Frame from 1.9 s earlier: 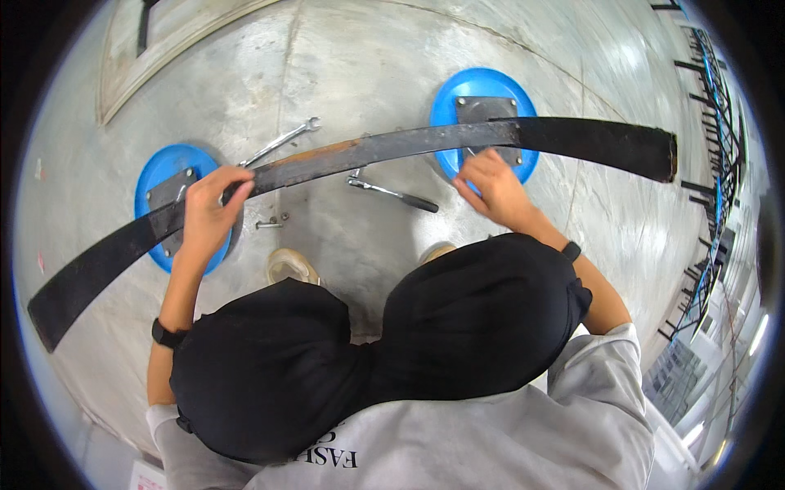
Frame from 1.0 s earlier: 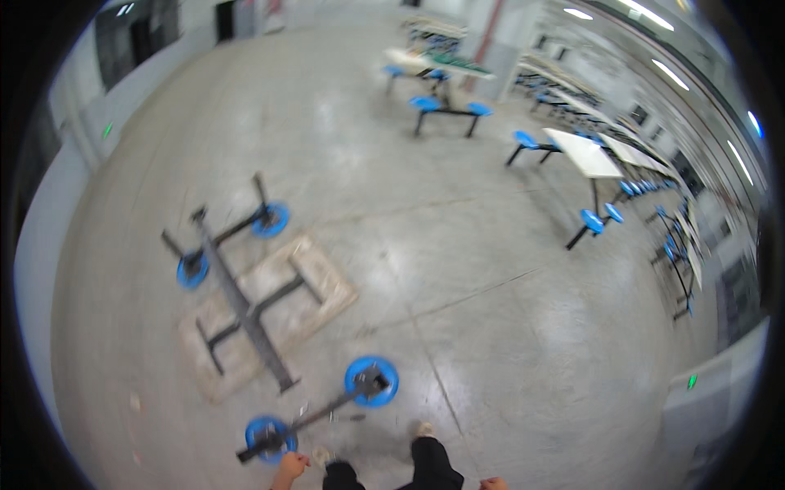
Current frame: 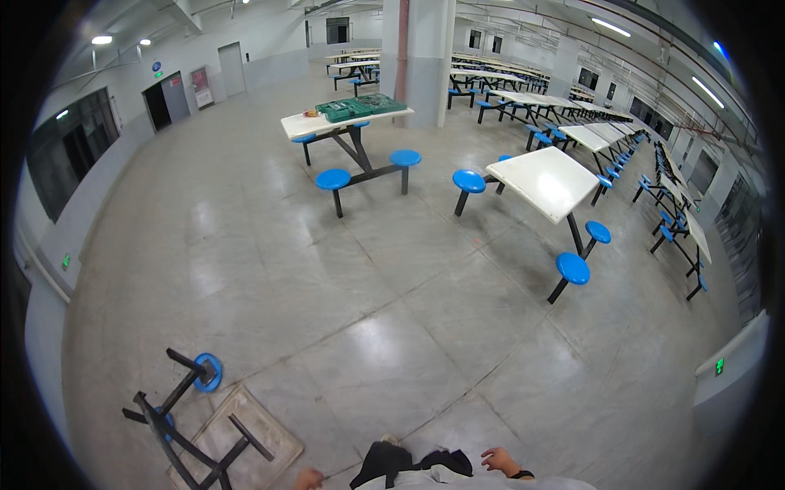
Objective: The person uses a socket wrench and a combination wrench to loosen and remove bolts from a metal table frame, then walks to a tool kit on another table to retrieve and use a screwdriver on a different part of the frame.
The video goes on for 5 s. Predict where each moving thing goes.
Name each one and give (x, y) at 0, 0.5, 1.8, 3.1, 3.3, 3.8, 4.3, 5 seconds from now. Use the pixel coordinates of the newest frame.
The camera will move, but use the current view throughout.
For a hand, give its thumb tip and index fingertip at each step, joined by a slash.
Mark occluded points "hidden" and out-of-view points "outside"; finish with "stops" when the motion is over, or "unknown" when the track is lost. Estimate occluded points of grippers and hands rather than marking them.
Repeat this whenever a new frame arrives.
green-handled screwdriver: hidden hidden (341, 123) (339, 124) (336, 123) (356, 172) (398, 222) (208, 219)
left hand: (325, 474)/(323, 478) (339, 308)/(339, 312) (348, 177)/(348, 181) (343, 131)/(338, 128) (336, 126)/(330, 126) (360, 179)/(359, 184) (399, 224)/(404, 227) (212, 216)/(213, 217)
right hand: (483, 465)/(479, 459) (468, 326)/(470, 330) (424, 154)/(423, 156) (433, 144)/(432, 148) (437, 153)/(437, 157) (407, 151)/(409, 154) (348, 168)/(349, 172) (220, 212)/(220, 219)

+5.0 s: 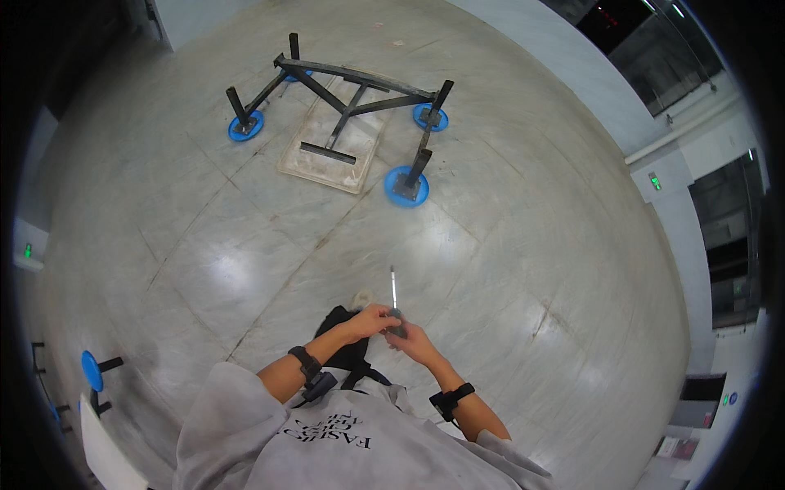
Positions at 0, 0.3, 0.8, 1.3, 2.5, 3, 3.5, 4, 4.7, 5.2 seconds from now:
green-handled screwdriver: (395, 309) (427, 237) (402, 176) (363, 166) (354, 182) (358, 167) (363, 160) (364, 165) (363, 164) (377, 143)
left hand: (398, 322)/(402, 324) (414, 250)/(416, 252) (368, 188)/(367, 194) (339, 181)/(338, 184) (252, 180)/(251, 178) (292, 160)/(282, 162) (367, 177)/(373, 179) (361, 180)/(363, 183) (359, 182)/(360, 181) (323, 210)/(336, 211)
right hand: (388, 337)/(388, 330) (426, 257)/(425, 258) (404, 184)/(408, 188) (364, 167)/(369, 173) (354, 182)/(357, 192) (359, 169)/(364, 175) (366, 162)/(374, 164) (366, 168)/(374, 169) (366, 166)/(373, 168) (382, 146)/(387, 147)

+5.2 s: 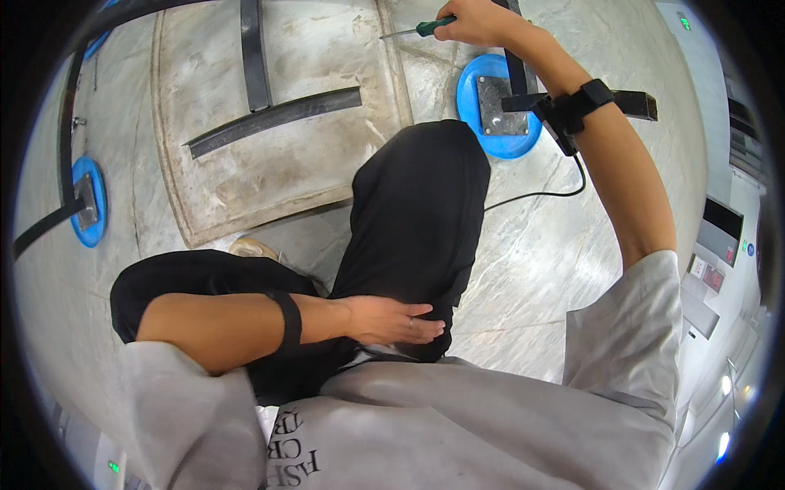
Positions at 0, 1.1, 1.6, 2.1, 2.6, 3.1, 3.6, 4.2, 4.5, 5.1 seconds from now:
green-handled screwdriver: (421, 28) (396, 91) (386, 105) (393, 101) (391, 102) (390, 100) (381, 93) (385, 94) (387, 93) (376, 102)
left hand: (402, 341)/(437, 332) (441, 134)/(450, 140) (379, 100)/(398, 98) (389, 96)/(403, 95) (386, 96)/(400, 96) (385, 95)/(398, 97) (379, 90)/(400, 96) (381, 87)/(405, 94) (382, 88)/(403, 94) (378, 86)/(399, 87)
right hand: (439, 36)/(448, 29) (404, 93)/(419, 87) (390, 120)/(402, 105) (398, 116)/(405, 104) (398, 116)/(401, 103) (394, 99)/(405, 104) (388, 93)/(380, 75) (389, 96)/(395, 79) (391, 96)/(400, 84) (378, 124)/(365, 100)

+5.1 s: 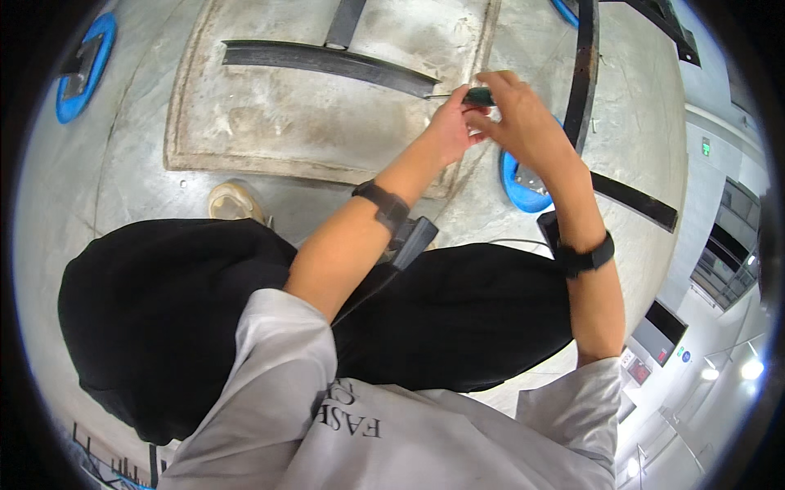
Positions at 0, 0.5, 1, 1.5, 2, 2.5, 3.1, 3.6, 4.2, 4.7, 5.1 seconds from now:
green-handled screwdriver: (466, 97) (449, 86) (435, 79) (477, 106) (479, 93) (470, 76) (473, 79) (472, 83) stops
small metal screw: (427, 96) hidden hidden hidden (432, 79) (427, 78) stops
left hand: (464, 84)/(483, 95) (428, 85)/(439, 101) (438, 73)/(451, 91) (464, 94)/(482, 114) (470, 81)/(486, 96) (462, 67)/(489, 82) (469, 74)/(487, 91) (473, 77)/(489, 94) (471, 81)/(490, 97) stops
right hand: (473, 118)/(471, 89) (263, 122)/(266, 114) (273, 64)/(278, 55) (313, 58)/(321, 47) (493, 82)/(504, 104) (483, 87)/(492, 72) (489, 79)/(500, 76) (483, 86)/(496, 78) (489, 91)/(502, 83) (490, 93)/(498, 80) (486, 87)/(496, 74)

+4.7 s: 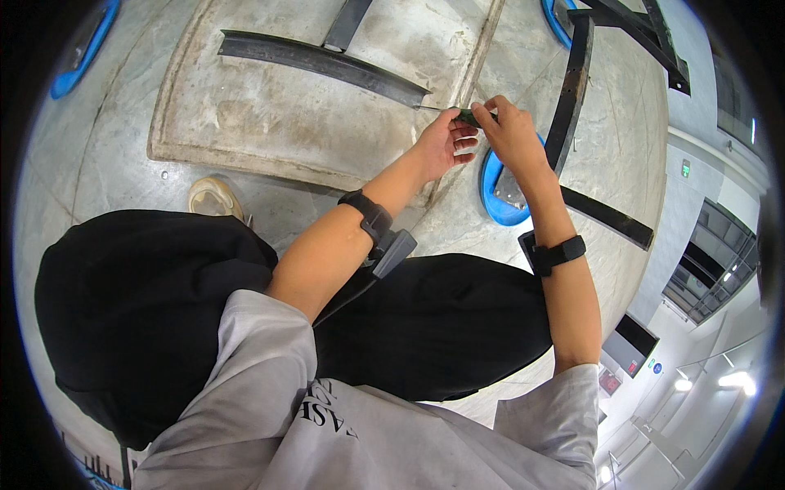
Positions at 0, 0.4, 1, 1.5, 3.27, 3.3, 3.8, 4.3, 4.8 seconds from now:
left hand: (456, 108)/(470, 124) (454, 108)/(470, 124) (452, 107)/(469, 123) (451, 108)/(470, 125) (448, 116)/(462, 126) (448, 116)/(462, 126) (444, 118)/(454, 128) (444, 116)/(453, 125) (442, 106)/(455, 115)
right hand: (476, 122)/(486, 110) (474, 117)/(485, 105) (470, 118)/(482, 111) (465, 126)/(480, 118) (458, 124)/(473, 112) (457, 123)/(472, 111) (464, 131)/(477, 112) (464, 119)/(471, 109) (459, 116)/(472, 109)

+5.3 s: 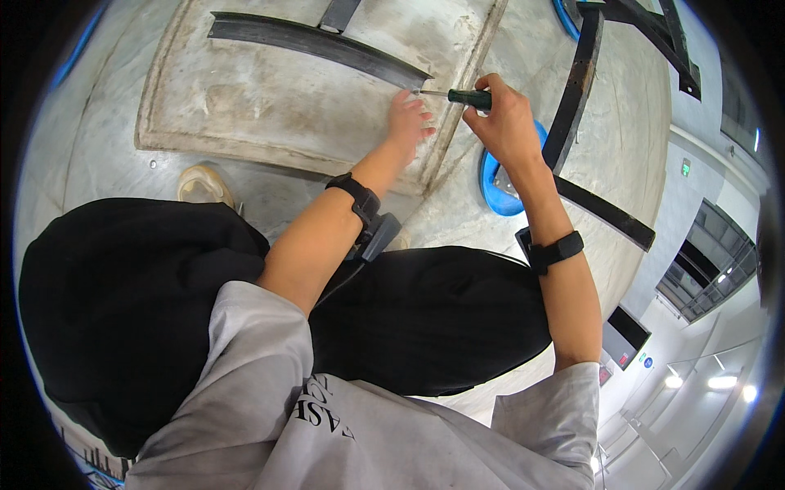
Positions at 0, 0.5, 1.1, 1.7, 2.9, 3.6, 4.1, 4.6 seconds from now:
green-handled screwdriver: (450, 96) (460, 114) (459, 127) (501, 135) (388, 64) (315, 22) (306, 54) (247, 26)
left hand: (416, 106)/(411, 94) (414, 95)/(414, 82) (417, 91)/(410, 87) (445, 154)/(437, 153) (365, 55)/(386, 60) (273, 47)/(299, 49) (288, 51)/(307, 57) (238, 34)/(257, 30)
right hand: (471, 108)/(481, 92) (477, 127)/(488, 113) (479, 142)/(490, 128) (520, 137)/(532, 134) (419, 73)/(426, 70) (315, 32)/(335, 22) (300, 70)/(326, 56) (243, 26)/(263, 15)

